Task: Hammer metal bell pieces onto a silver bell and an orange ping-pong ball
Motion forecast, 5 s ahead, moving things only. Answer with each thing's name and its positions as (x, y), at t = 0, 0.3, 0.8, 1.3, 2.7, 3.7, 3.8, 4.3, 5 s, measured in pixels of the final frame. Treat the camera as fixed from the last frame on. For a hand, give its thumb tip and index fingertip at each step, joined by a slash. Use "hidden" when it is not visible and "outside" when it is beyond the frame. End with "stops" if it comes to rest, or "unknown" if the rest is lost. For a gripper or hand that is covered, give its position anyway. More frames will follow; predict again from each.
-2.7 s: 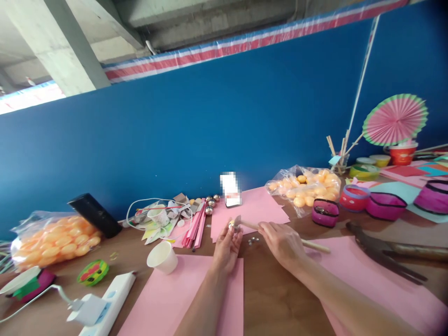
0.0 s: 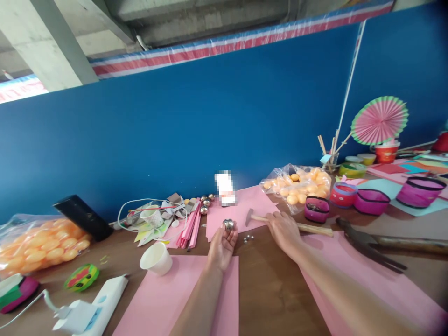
silver bell with orange ball inside: (228, 225) (231, 226) (237, 229) (242, 230) stops
left hand: (225, 225)/(229, 221) (228, 226)/(230, 224) (235, 229)/(235, 221) (242, 233)/(239, 221) (246, 235)/(240, 223) (243, 232)/(242, 221) stops
right hand: (267, 220)/(268, 220) (256, 232)/(252, 235) (255, 233)/(253, 237) (255, 229)/(254, 232) stops

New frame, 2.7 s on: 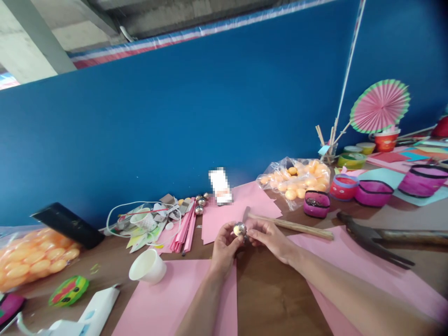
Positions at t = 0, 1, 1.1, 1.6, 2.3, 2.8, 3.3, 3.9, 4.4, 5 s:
right hand: (250, 230)/(249, 233) (249, 231)/(248, 232) (249, 231)/(248, 232) (249, 232)/(248, 233) (249, 231)/(249, 235) (247, 233)/(248, 237) (249, 234)/(250, 236) (249, 234)/(248, 229) (247, 234)/(246, 224) (247, 233)/(246, 229)

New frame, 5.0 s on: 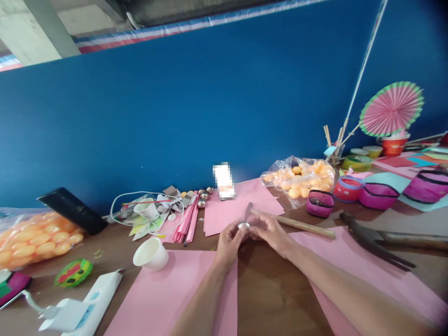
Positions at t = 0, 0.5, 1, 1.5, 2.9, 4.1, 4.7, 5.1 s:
left hand: (245, 228)/(245, 217) (244, 228)/(246, 216) (248, 231)/(241, 220) (239, 224)/(236, 215) (239, 225)/(236, 215) (245, 229)/(242, 216) stops
right hand: (250, 227)/(249, 223) (249, 228)/(247, 224) (250, 224)/(248, 221) (257, 222)/(252, 218) (255, 216)/(253, 220) (249, 226)/(248, 230) stops

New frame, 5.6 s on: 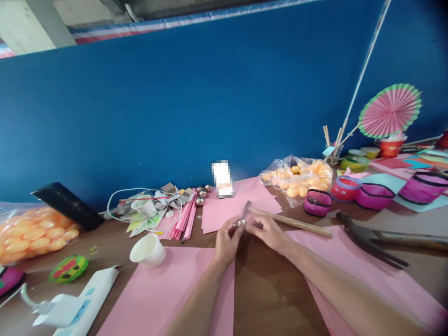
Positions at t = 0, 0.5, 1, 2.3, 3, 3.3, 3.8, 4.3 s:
silver bell with orange ball inside: (241, 223) (240, 222) (241, 222) (240, 224) (241, 224) (240, 223) (222, 218) (220, 217)
left hand: (243, 227)/(242, 216) (242, 226)/(242, 214) (242, 226)/(241, 214) (237, 223)/(239, 214) (235, 221)/(240, 217) (239, 224)/(237, 214) (219, 216)/(219, 212) (223, 219)/(219, 211)
right hand: (247, 226)/(249, 232) (247, 226)/(245, 216) (247, 226)/(244, 218) (248, 222)/(246, 220) (249, 221)/(247, 220) (250, 221)/(245, 219) (266, 214)/(264, 213) (264, 215)/(262, 215)

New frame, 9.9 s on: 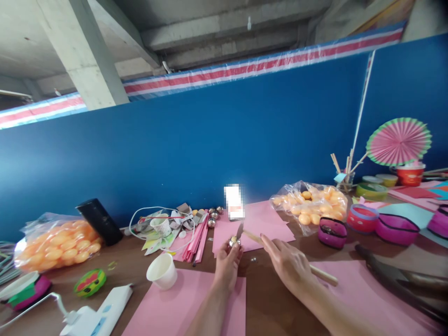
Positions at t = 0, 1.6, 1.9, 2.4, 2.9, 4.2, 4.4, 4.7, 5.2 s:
small wooden-handled hammer: (278, 251) (278, 251) (276, 251) (274, 251) (273, 252) (283, 243) stops
right hand: (273, 247)/(264, 235) (274, 249)/(263, 234) (273, 250)/(261, 236) (269, 252)/(258, 238) (269, 253)/(257, 239) (278, 241)/(273, 238) (277, 243)/(273, 238) (276, 244)/(273, 239) (276, 235)/(273, 233)

